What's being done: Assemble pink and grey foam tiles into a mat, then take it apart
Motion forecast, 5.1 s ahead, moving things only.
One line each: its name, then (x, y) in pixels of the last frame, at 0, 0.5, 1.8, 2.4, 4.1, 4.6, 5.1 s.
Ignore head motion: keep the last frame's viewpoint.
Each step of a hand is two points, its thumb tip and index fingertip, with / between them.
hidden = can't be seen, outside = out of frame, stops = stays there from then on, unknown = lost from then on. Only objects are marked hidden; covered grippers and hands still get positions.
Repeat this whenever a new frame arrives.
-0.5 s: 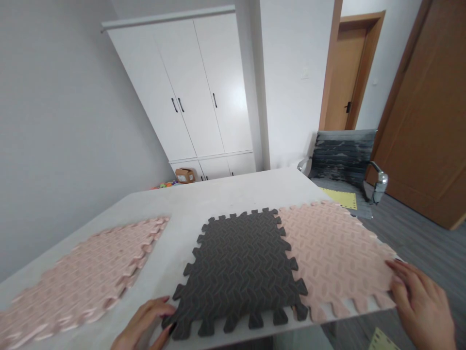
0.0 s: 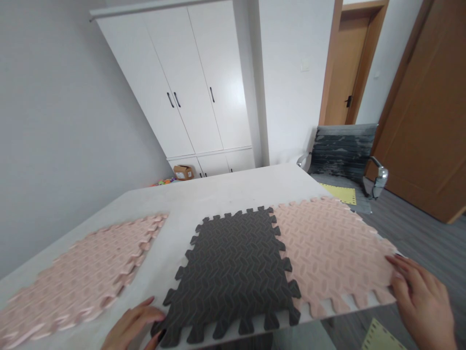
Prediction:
pink foam tile: (87, 270) (87, 270) (87, 270) (87, 270) (87, 270) (87, 270) (115, 236)
right hand: (395, 278)/(389, 261) (396, 278)/(389, 260) (395, 275)/(388, 259) (366, 250)/(365, 235) (266, 226)/(267, 213) (267, 226)/(267, 213) (267, 210)/(268, 205)

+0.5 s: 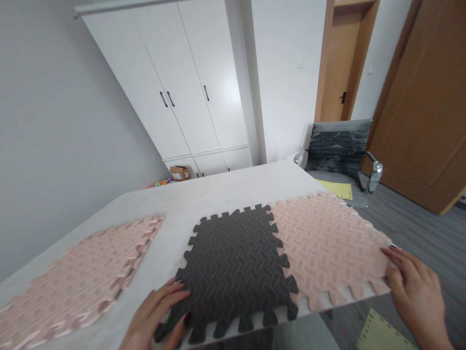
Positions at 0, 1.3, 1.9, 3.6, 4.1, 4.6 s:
pink foam tile: (84, 272) (84, 272) (84, 272) (84, 272) (84, 272) (110, 240)
left hand: (183, 317)/(187, 293) (283, 279)/(287, 255) (288, 281)/(291, 257) (266, 277)/(266, 253) unknown
right hand: (391, 269)/(384, 252) (389, 266)/(383, 251) (362, 243)/(361, 229) (264, 223)/(264, 211) (265, 223)/(264, 211) (264, 208)/(265, 203)

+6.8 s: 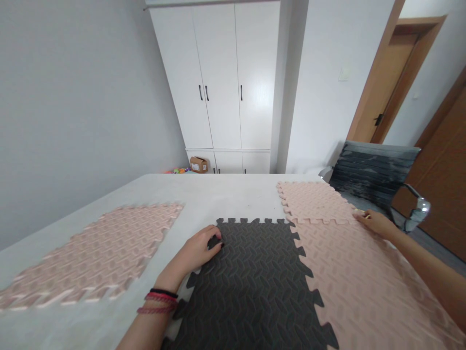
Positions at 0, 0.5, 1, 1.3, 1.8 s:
right hand: (355, 215)/(362, 219) (341, 233)/(337, 223) (324, 230)/(320, 220) (315, 234)/(313, 222) (303, 232)/(299, 221)

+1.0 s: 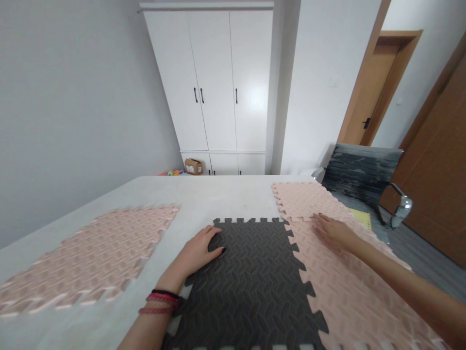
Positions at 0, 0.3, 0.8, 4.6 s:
pink foam tile: (100, 251) (100, 251) (100, 251) (251, 198)
left hand: (222, 247)/(224, 232) (221, 247)/(224, 234) (221, 246)/(225, 235) (216, 215)/(219, 212)
right hand: (316, 227)/(314, 218) (308, 231)/(306, 220) (298, 229)/(293, 219) unknown

